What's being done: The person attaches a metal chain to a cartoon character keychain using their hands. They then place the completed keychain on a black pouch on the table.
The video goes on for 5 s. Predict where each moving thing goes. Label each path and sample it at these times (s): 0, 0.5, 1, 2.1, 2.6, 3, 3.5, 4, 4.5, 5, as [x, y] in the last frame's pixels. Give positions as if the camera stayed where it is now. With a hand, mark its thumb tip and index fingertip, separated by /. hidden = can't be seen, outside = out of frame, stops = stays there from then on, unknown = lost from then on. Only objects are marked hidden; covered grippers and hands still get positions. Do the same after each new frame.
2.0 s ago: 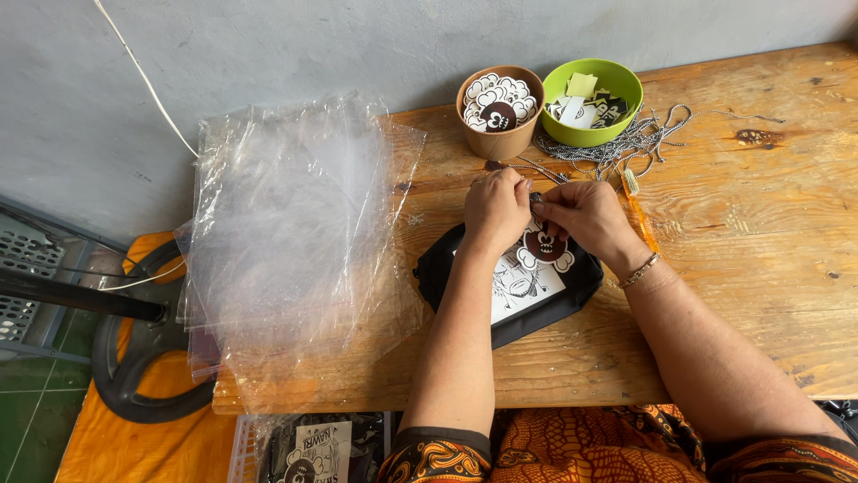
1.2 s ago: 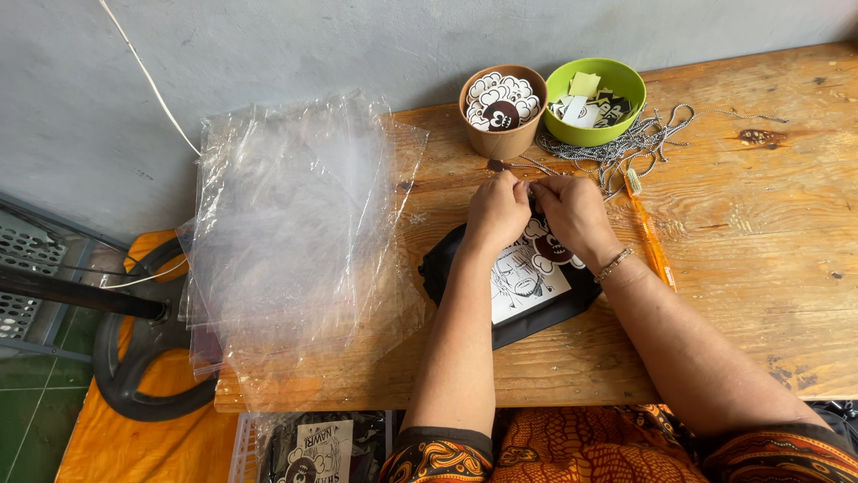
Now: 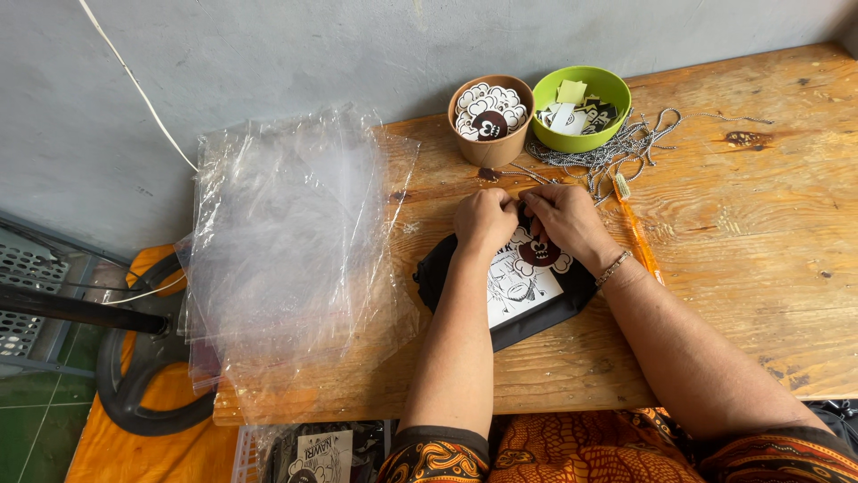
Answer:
left hand: [516, 205]/[514, 209] [525, 202]/[520, 207] [522, 203]/[517, 210] [526, 202]/[524, 207] [522, 201]/[523, 198] [516, 197]/[512, 191] [508, 190]/[510, 184] [500, 199]/[513, 196] [515, 195]/[513, 205] [510, 181]/[504, 192]
right hand: [527, 198]/[519, 211] [535, 201]/[521, 201] [535, 201]/[522, 198] [550, 209]/[547, 199] [546, 209]/[544, 202] [545, 209]/[546, 202] [537, 206]/[542, 198] stops

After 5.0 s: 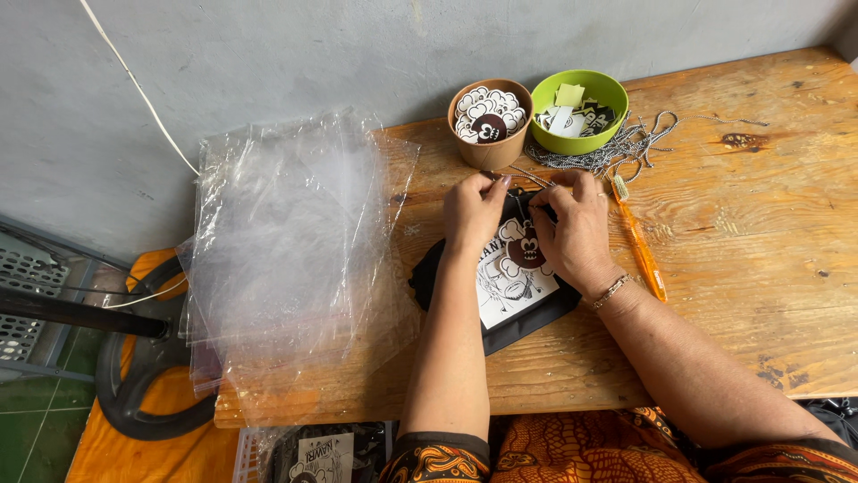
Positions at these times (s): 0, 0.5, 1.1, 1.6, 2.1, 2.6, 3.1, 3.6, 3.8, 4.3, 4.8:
skull-and-crossbones keychain tag with chain: [528, 246] [537, 242] [536, 243] [539, 244] [541, 245] [539, 246] [541, 245] [539, 241] [540, 242] [537, 239] [545, 237]
black pouch with white character print: [503, 278] [518, 289] stops
left hand: [509, 183]/[503, 194] [527, 180]/[522, 195] [541, 190]/[534, 204] [542, 206]/[535, 200] [537, 201]/[538, 208] [534, 200]/[534, 209] [548, 220]/[550, 206] [545, 216]/[548, 213] [552, 217]/[553, 213] [539, 203]/[540, 208] [538, 202]/[539, 206]
right hand: [533, 210]/[538, 205] [545, 192]/[542, 196] [539, 207]/[531, 207] [547, 201]/[538, 200] [544, 195]/[534, 201] [542, 204]/[536, 203] [543, 198]/[542, 200] [550, 196]/[549, 188] [547, 188]/[546, 183] [539, 228]/[549, 205] [562, 236]/[549, 209]

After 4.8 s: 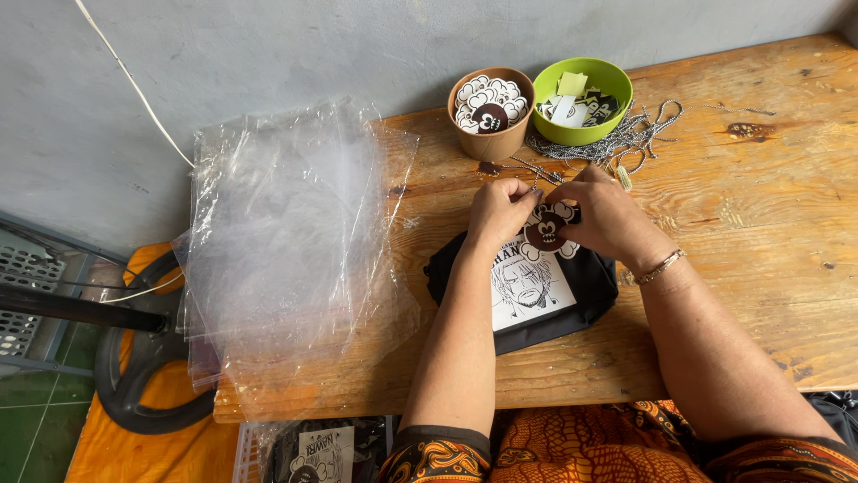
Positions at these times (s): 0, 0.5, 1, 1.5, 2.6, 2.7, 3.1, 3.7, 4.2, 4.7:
right hand: [564, 228]/[550, 201] [540, 203]/[540, 186] [543, 206]/[541, 205] [543, 201]/[542, 200] [539, 196]/[540, 201] [541, 192]/[543, 197] [546, 201]/[546, 199] [551, 199]/[557, 194] [549, 200]/[552, 196] [545, 215]/[543, 207]

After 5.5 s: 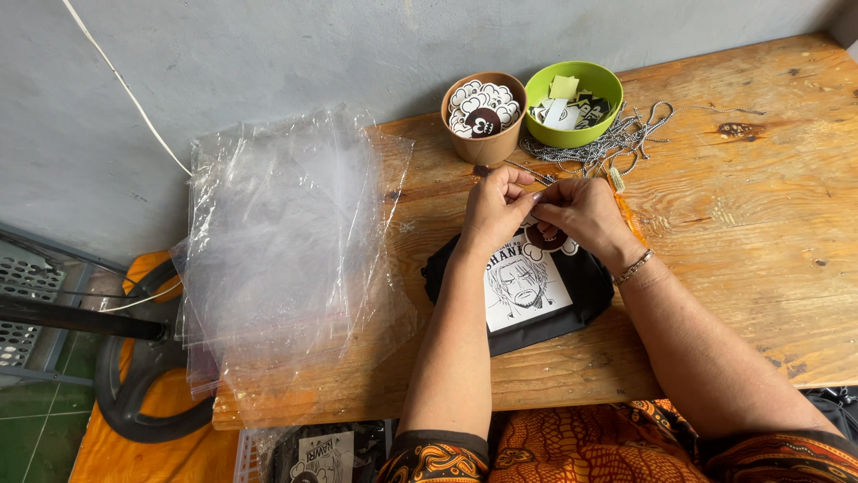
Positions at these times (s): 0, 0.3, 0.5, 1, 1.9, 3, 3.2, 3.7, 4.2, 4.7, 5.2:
left hand: [535, 198]/[535, 182] [534, 202]/[541, 188] [534, 197]/[541, 189] [536, 202]/[532, 202] [541, 214]/[537, 212] [537, 209]/[553, 197] [535, 198]/[554, 190] [541, 189]/[548, 189] [543, 188]/[547, 190] [537, 188]/[540, 197] [523, 186]/[527, 194]
right hand: [535, 210]/[535, 210] [544, 195]/[539, 200] [546, 194]/[542, 200] [544, 195]/[540, 199] [544, 205]/[540, 203] [548, 209]/[547, 205] [551, 202]/[555, 200] [541, 194]/[545, 196] [542, 194]/[546, 197] [547, 199]/[545, 196] [558, 211]/[560, 210]

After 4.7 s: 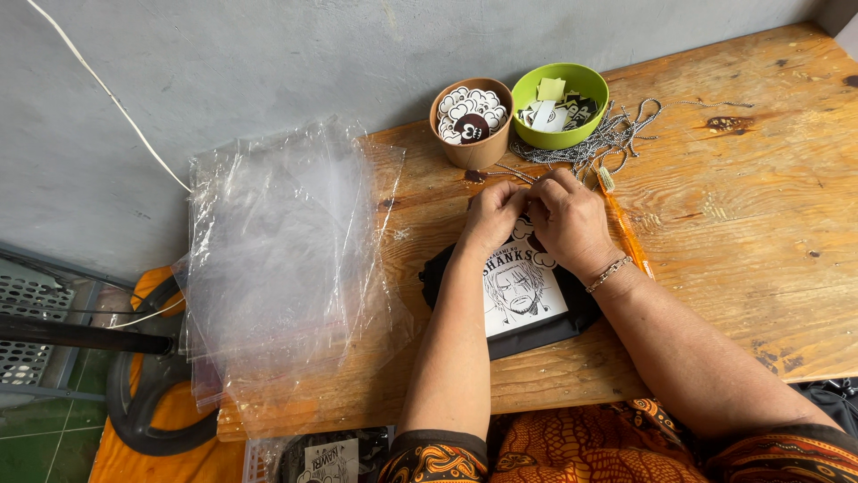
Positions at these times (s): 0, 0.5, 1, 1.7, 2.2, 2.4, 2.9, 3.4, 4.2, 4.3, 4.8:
left hand: [526, 191]/[530, 198] [513, 189]/[517, 197] [514, 193]/[518, 197] [531, 200]/[535, 196] [535, 208]/[534, 198] [534, 203]/[533, 195] [528, 205]/[531, 198] [532, 207]/[533, 200] [540, 215]/[539, 209] [542, 215]/[540, 209] [537, 208]/[536, 204]
right hand: [536, 201]/[534, 198] [547, 212]/[549, 211] [553, 206]/[548, 200] [539, 205]/[544, 200] [541, 204]/[538, 197] [539, 212]/[534, 200] [535, 214]/[539, 215] [534, 218]/[542, 218] [544, 188]/[554, 205] [541, 187]/[552, 206] [540, 205]/[534, 204]

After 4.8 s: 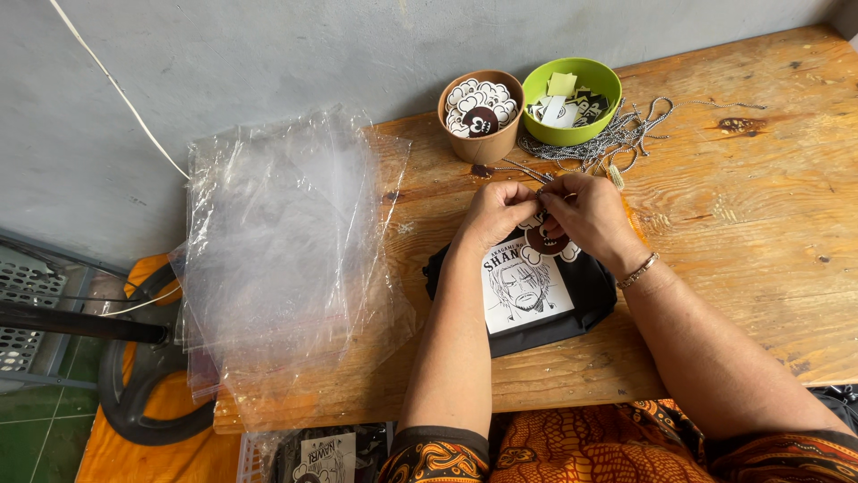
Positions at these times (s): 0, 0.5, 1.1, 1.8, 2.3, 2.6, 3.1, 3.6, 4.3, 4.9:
left hand: [545, 205]/[544, 201] [535, 194]/[535, 192] [542, 199]/[541, 192] [540, 198]/[541, 189] [537, 205]/[536, 205] [530, 216]/[547, 193] [536, 194]/[551, 188] [535, 188]/[538, 190] [536, 191]/[538, 192] [548, 205]/[550, 195]

